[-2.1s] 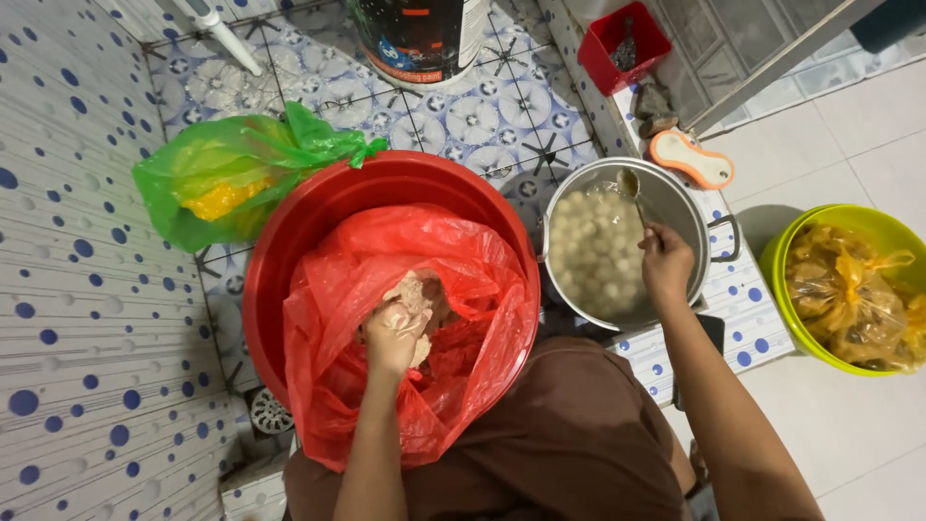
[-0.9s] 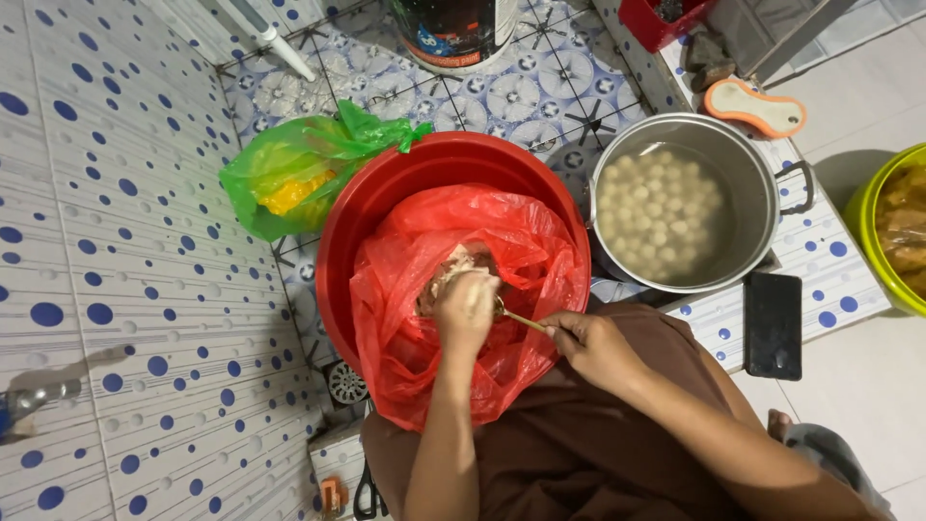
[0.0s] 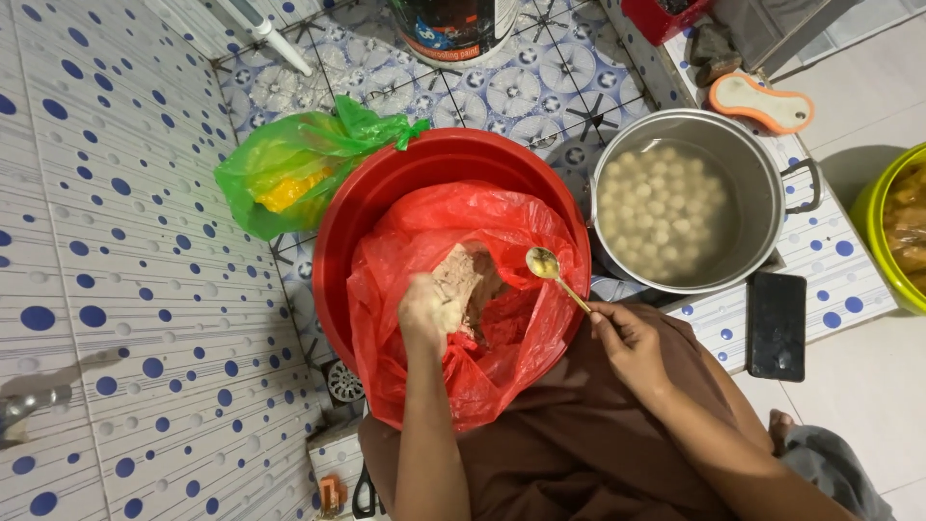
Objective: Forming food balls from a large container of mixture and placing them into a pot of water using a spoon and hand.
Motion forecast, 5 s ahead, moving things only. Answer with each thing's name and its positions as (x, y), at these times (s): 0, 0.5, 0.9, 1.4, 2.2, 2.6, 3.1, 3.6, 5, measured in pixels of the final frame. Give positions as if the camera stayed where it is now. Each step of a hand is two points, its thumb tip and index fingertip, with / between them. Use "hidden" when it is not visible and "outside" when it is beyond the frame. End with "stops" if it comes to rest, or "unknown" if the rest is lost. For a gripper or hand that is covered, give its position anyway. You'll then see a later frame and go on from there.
gold metal spoon: (563, 285) (560, 286) (559, 286) (557, 286) (555, 285) (548, 284) (480, 297) (467, 305) (654, 230)
handful of beige paste: (434, 301) (446, 302) (455, 307) (453, 304) (451, 303) (448, 307) (452, 299) (457, 308) (455, 291)
left hand: (411, 275)/(435, 281) (486, 293)/(459, 280) (439, 283)/(463, 283) (486, 297)/(467, 301) (481, 297)/(469, 291) (462, 287)/(463, 295) (486, 297)/(463, 287) (469, 282)/(459, 287) (480, 287)/(467, 295)
right hand: (596, 317)/(585, 306) (593, 317)/(583, 306) (591, 317)/(581, 306) (589, 319)/(578, 307) (588, 318)/(578, 306) (583, 319)/(571, 307) (523, 318)/(507, 310) (506, 324)/(489, 318) (681, 257)/(673, 251)

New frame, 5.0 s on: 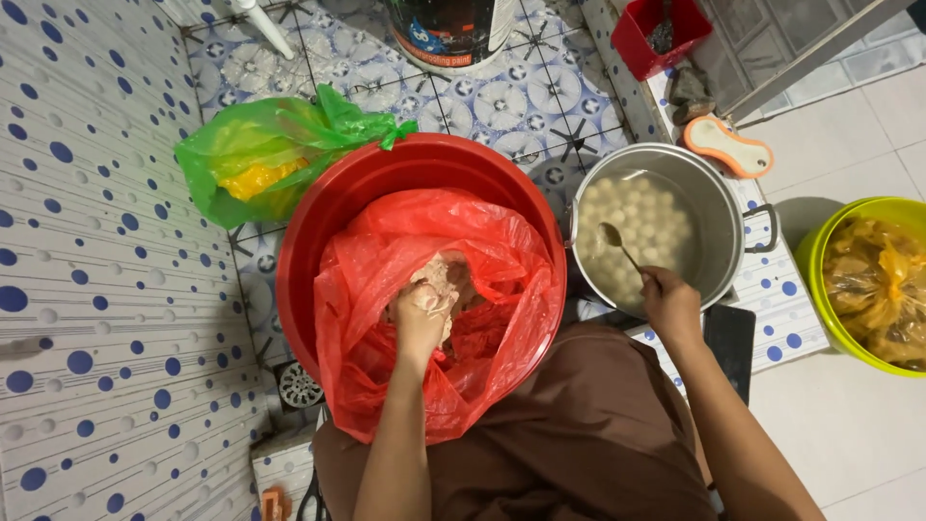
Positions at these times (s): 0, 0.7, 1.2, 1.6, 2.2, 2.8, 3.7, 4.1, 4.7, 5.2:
gold metal spoon: (625, 253) (489, 338) (495, 332) (534, 315) (532, 304) (531, 302) (534, 300) (497, 297) (453, 307) (459, 318)
handful of beige paste: (428, 300) (434, 318) (447, 303) (425, 300) (430, 305) (436, 303) (427, 304) (430, 301) (440, 312) (444, 313)
left hand: (454, 297)/(440, 304) (404, 279)/(422, 284) (475, 297)/(469, 291) (452, 296)/(438, 291) (437, 286)/(438, 287) (464, 300)/(448, 293) (455, 299)/(438, 293) (459, 297)/(440, 283) (456, 297)/(445, 294) (457, 304)/(445, 294)
right hand: (648, 282)/(642, 275) (523, 355)/(514, 347) (536, 349)/(524, 346) (566, 338)/(557, 329) (563, 332)/(553, 322) (563, 333)/(552, 322) (565, 333)/(555, 322) (538, 330)/(526, 319) (490, 326)/(475, 321) (500, 340)/(487, 337)

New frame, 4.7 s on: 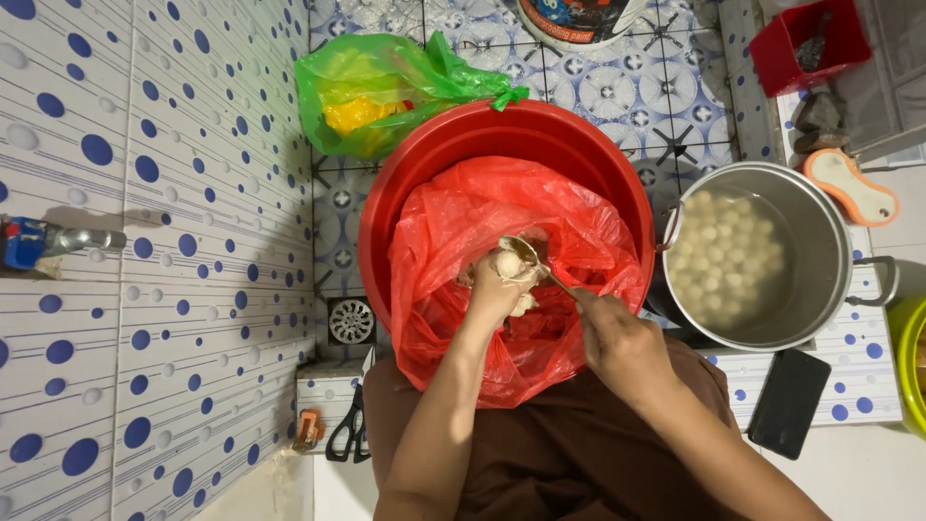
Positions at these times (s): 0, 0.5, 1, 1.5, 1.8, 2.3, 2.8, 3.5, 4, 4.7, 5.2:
gold metal spoon: (551, 276) (545, 291) (698, 290) (803, 313) (809, 305) (607, 311) (580, 314) (630, 315) (619, 315) (609, 311) (608, 314)
handful of beige paste: (521, 282) (518, 286) (514, 275) (515, 269) (518, 269) (512, 280) (544, 280) (502, 270) (493, 305) (515, 350) (518, 358)
pale food ball: (508, 263) (512, 270) (679, 261) (787, 289) hidden hidden hidden hidden hidden hidden hidden
left hand: (540, 271)/(529, 266) (533, 280)/(523, 267) (541, 275)/(531, 272) (544, 277)/(530, 277) (553, 274)/(535, 278) (540, 265)/(515, 264) (573, 288)/(571, 283) (530, 276)/(510, 258) (496, 288)/(493, 278) (525, 332)/(530, 344) (546, 357)/(530, 352)
right hand: (584, 304)/(572, 295) (583, 321)/(570, 316) (731, 332)/(721, 324) (818, 347)/(814, 337) (821, 342)/(816, 329) (647, 341)/(639, 338) (609, 334)/(595, 331) (662, 355)/(653, 340) (642, 353)/(635, 339) (634, 346)/(627, 334) (633, 348)/(625, 336)

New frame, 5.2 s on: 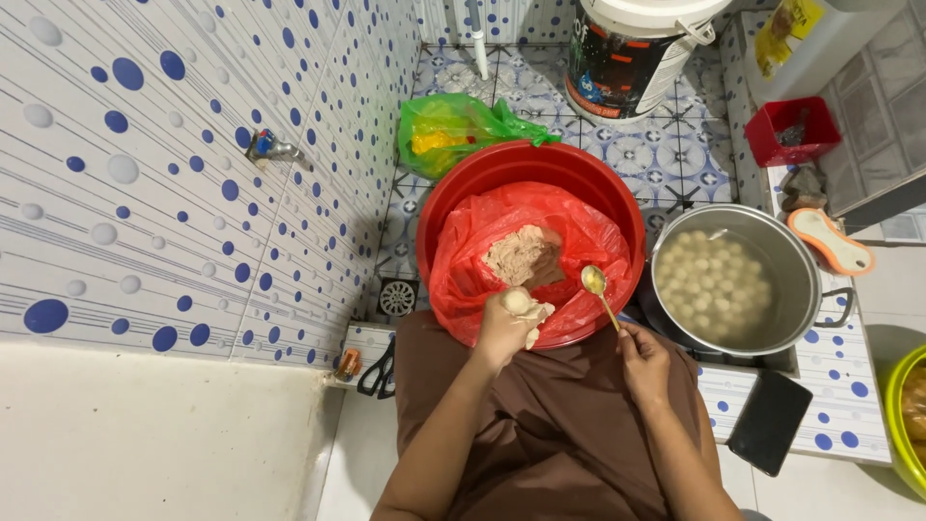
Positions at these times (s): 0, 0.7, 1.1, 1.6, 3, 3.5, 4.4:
gold metal spoon: (605, 304) (605, 303) (611, 304) (589, 303) (614, 318) (713, 306) (716, 291)
pale food ball: hidden hidden (518, 299) (528, 305) (590, 291) (699, 293) hidden
right hand: (623, 334)/(618, 325) (623, 334)/(619, 324) (632, 337)/(626, 326) (627, 346)/(620, 324) (647, 348)/(638, 341) (728, 330)/(723, 323) (732, 316)/(724, 308)

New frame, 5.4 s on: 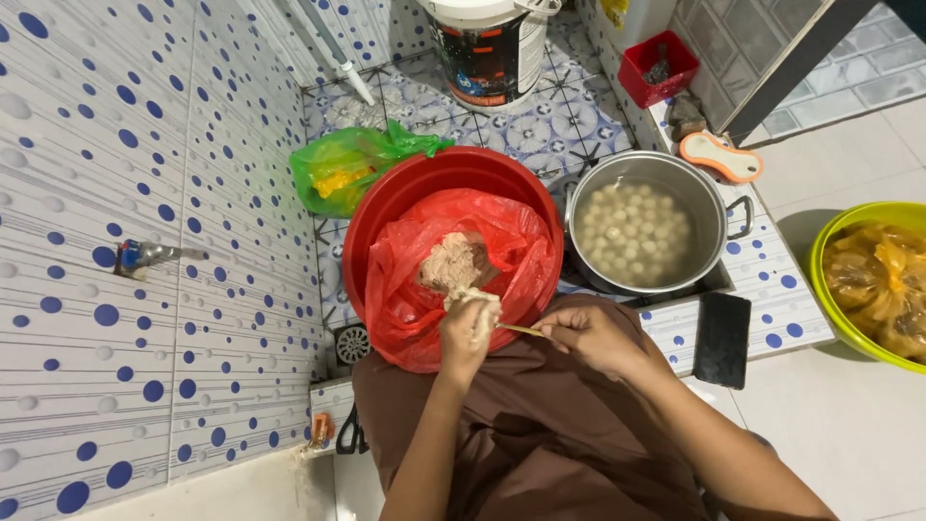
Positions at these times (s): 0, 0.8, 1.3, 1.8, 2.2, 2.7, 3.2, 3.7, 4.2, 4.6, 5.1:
gold metal spoon: (514, 329) (540, 296) (556, 289) (559, 288) (559, 288) (556, 285) (508, 263) (455, 254) (469, 271) (501, 265) (626, 237)
handful of beige paste: (477, 305) (438, 274) (445, 268) (448, 266) (444, 262) (443, 263) (443, 261) (445, 266) (450, 276) (470, 279) (469, 279)
pale food ball: hidden hidden hidden hidden hidden (437, 262) (438, 261) (434, 261) (448, 267) (479, 253) (606, 220)
left hand: (498, 302)/(497, 304) (466, 272)/(451, 267) (458, 249)/(458, 252) (471, 251)/(459, 256) (461, 252)/(460, 250) (466, 257)/(455, 255) (467, 261)/(455, 247) (468, 253)/(453, 254) (476, 260)/(465, 252) (475, 279)/(474, 281) (468, 279)/(471, 281)
right hand: (547, 329)/(539, 335) (570, 318)/(563, 312) (578, 314)/(571, 304) (582, 314)/(576, 304) (580, 312)/(575, 304) (578, 313)/(573, 305) (537, 288)/(530, 276) (485, 265)/(472, 262) (497, 284)/(487, 281) (532, 277)/(526, 275) (647, 256)/(645, 251)

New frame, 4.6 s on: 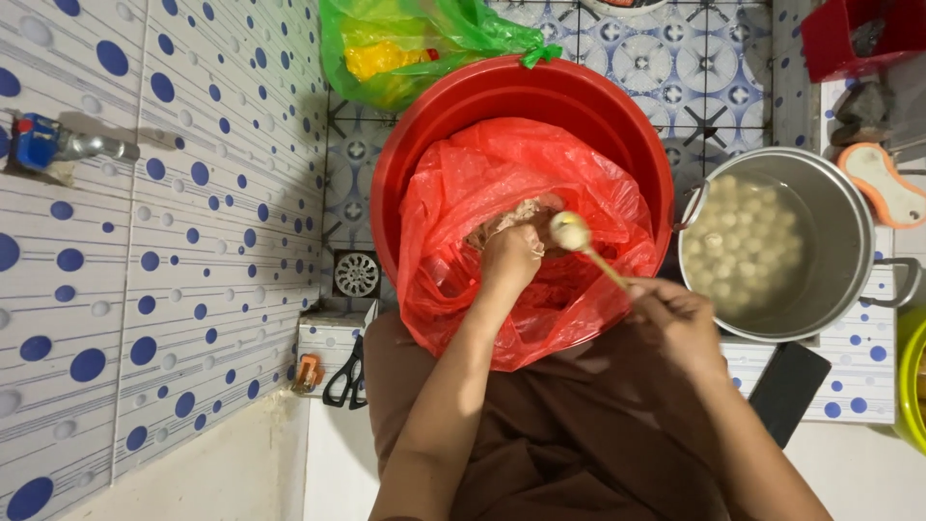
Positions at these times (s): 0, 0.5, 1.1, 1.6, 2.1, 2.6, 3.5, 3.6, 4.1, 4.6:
gold metal spoon: (596, 259) (748, 254) (745, 260) (699, 276) (694, 271) (691, 271) (689, 266) (688, 266) (693, 273) (705, 272)
handful of beige paste: (531, 246) (531, 248) (524, 243) (518, 238) (510, 231) (516, 228) (499, 232) (501, 222) (510, 224) (527, 241)
pale food ball: (572, 233) (730, 224) hidden hidden hidden hidden hidden hidden hidden hidden
left hand: (538, 249)/(534, 249) (532, 247)/(533, 251) (538, 244)/(528, 242) (531, 258)/(529, 251) (524, 245)/(518, 249) (533, 244)/(523, 241) (525, 238)/(513, 225) (533, 229)/(510, 204) (541, 230)/(517, 209) (532, 209)/(536, 207)
right hand: (637, 291)/(628, 284) (768, 289)/(765, 280) (759, 297)/(753, 289) (709, 316)/(704, 306) (709, 312)/(703, 301) (704, 312)/(698, 300) (702, 309)/(697, 298) (700, 309)/(695, 298) (704, 312)/(698, 301) (712, 313)/(708, 303)

